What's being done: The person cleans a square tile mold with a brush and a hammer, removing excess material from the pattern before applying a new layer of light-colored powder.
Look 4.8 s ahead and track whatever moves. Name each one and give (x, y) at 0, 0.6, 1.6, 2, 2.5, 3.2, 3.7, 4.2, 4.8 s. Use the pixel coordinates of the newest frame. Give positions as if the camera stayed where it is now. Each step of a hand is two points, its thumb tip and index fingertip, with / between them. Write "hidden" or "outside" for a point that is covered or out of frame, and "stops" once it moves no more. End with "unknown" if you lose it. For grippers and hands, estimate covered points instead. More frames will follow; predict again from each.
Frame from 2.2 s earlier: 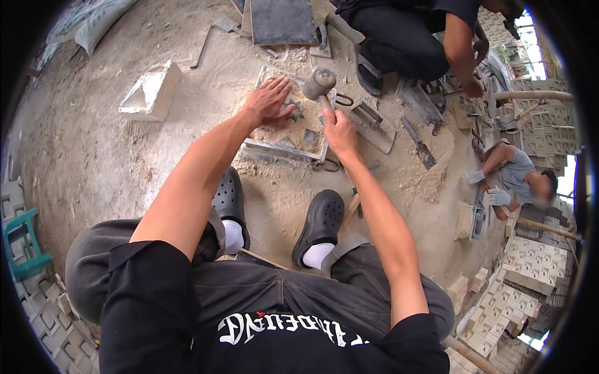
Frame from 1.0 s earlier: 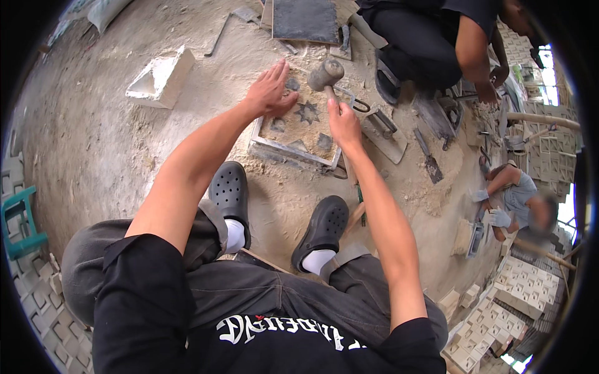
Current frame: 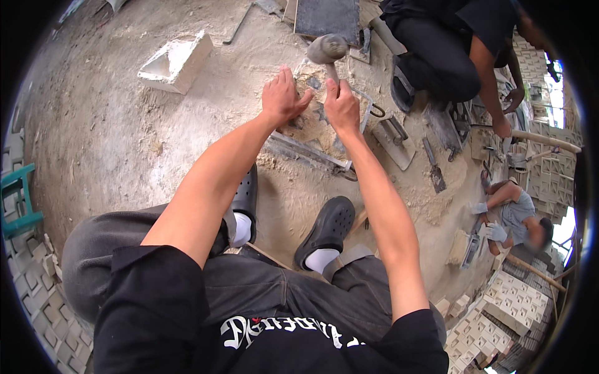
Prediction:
rubber mallet with wooden handle: (328, 58) (325, 59) (328, 60) (316, 70) (324, 78) (345, 103) (348, 90) (341, 78) (368, 85)
left hand: (311, 93)/(283, 67) (316, 100)/(289, 70) (294, 87)/(282, 69) (287, 87)/(284, 75) (288, 87)/(290, 77) (289, 100)/(288, 84) (308, 120)/(303, 89) (313, 124)/(304, 90) (329, 136)/(323, 99)
right hand: (327, 79)/(331, 88) (326, 80)/(333, 84) (329, 86)/(332, 93) (322, 93)/(326, 101) (327, 102)/(331, 109) (351, 122)/(354, 127) (348, 111)/(351, 117) (342, 96)/(346, 103) (365, 104)/(367, 113)

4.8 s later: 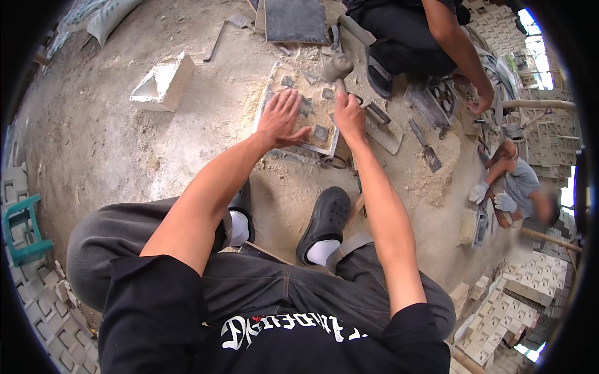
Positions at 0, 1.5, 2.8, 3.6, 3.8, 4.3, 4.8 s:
rubber mallet with wooden handle: (338, 75) (351, 93) (343, 101) (332, 108) (312, 114) (302, 116) (298, 106)
left hand: (309, 129)/(298, 96) (305, 147)/(293, 100) unknown
right hand: (338, 93)/(342, 102) (348, 117)/(351, 128) (343, 125)/(348, 134) (331, 134)/(339, 140) (322, 140)/(332, 145) (312, 139)/(322, 146) (307, 130)/(318, 135)

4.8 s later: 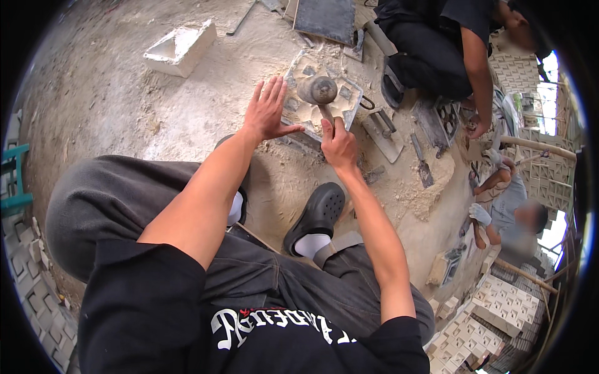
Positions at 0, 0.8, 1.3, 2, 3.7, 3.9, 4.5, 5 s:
rubber mallet with wooden handle: (319, 96) (316, 84) (297, 91) (327, 103) (362, 139) (366, 139) (368, 220) (377, 230)
trowel with light wooden handle: (369, 180) (369, 180) (369, 180) (369, 180) (369, 180) (369, 180) (369, 180) (400, 181)
left hand: (304, 130)/(284, 81) (301, 128)/(270, 84) (285, 132)/(260, 85) (288, 134)/(269, 84) (314, 152)/(318, 115) (319, 153)/(321, 116) (319, 161)/(340, 129) (321, 155)/(344, 125)
right hand: (323, 121)/(331, 129) (315, 108)/(324, 114) (305, 111)/(312, 117) (325, 126)/(332, 133) (358, 159)/(364, 165) (367, 160)/(372, 168) (356, 241)/(362, 240) (342, 211)/(351, 214)

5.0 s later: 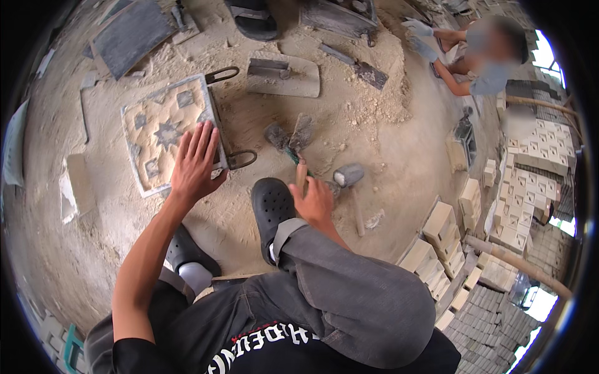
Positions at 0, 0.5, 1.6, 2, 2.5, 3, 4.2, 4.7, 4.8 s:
trowel with light wooden handle: (301, 154) (351, 127) (395, 108) (319, 114) (154, 180) (141, 181) (164, 180) (143, 160) (144, 165)
left hand: (224, 170)/(214, 127) (220, 172)/(213, 129) (223, 178)/(222, 141) (202, 158)/(162, 129) (191, 159)/(143, 124) (185, 149)/(144, 120) (188, 159)/(147, 129) (178, 175)/(126, 152) (178, 178)/(125, 156)
right hand: (299, 188)/(311, 183) (341, 154)/(351, 153) (391, 129)/(398, 126) (347, 132)/(353, 117) (233, 153)/(227, 131) (233, 147)/(212, 132) (240, 157)/(231, 135) (212, 140)/(194, 125) (214, 136)/(193, 124)

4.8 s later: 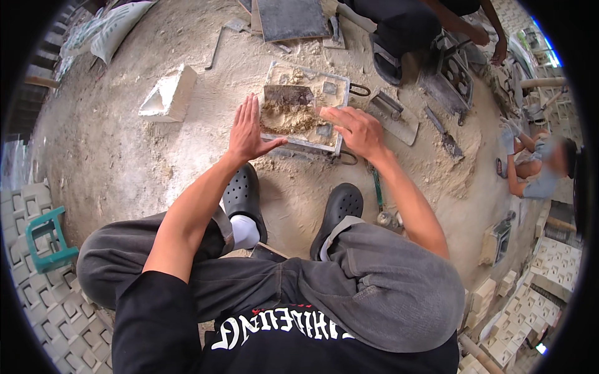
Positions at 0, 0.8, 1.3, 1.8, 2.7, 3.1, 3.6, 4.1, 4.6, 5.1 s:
trowel with light wooden handle: (305, 103) (362, 123) (381, 139) (372, 150) (362, 153) (384, 156) (380, 164) (407, 161) (404, 160) (352, 104)
left hand: (286, 142)/(253, 97) (332, 146)/(317, 97) (342, 154)/(336, 109) (336, 170)/(341, 125) (348, 163)/(330, 114) (352, 162)/(343, 116) (335, 165)/(326, 121) (330, 166)/(328, 125) (327, 137)/(322, 120) (340, 126)/(339, 132)
right hand: (339, 127)/(331, 108) (367, 164)/(376, 148) (376, 177)/(386, 165) (373, 181)/(380, 167) (382, 180)/(386, 166) (397, 183)/(401, 170) (389, 187)/(396, 175) (408, 181)/(416, 171) (405, 185)/(407, 177) (348, 160)/(352, 143)

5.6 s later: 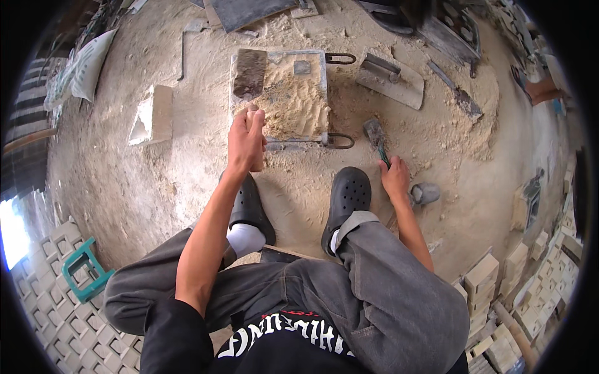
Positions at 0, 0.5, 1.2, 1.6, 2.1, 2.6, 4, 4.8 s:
trowel with light wooden handle: (249, 95) (235, 94) (211, 105) stops
brush-like tool with green-wrapped handle: (383, 155) (384, 157) (388, 119) (366, 109) (309, 122) (307, 123) (346, 115) (312, 126)
left hand: (261, 110)/(261, 115) (251, 104)/(239, 96) (278, 118)/(255, 93) (324, 147)/(319, 91) (320, 147)/(309, 88) (324, 138)/(307, 92) (331, 156)/(314, 93) (325, 136)/(293, 82)
right hand: (381, 161)/(392, 161) (378, 171)/(388, 166) (392, 104)/(393, 114) (418, 73)/(402, 111) (333, 80)/(343, 121) (336, 81)/(341, 120) (407, 77)/(391, 118) (347, 84)/(345, 125)

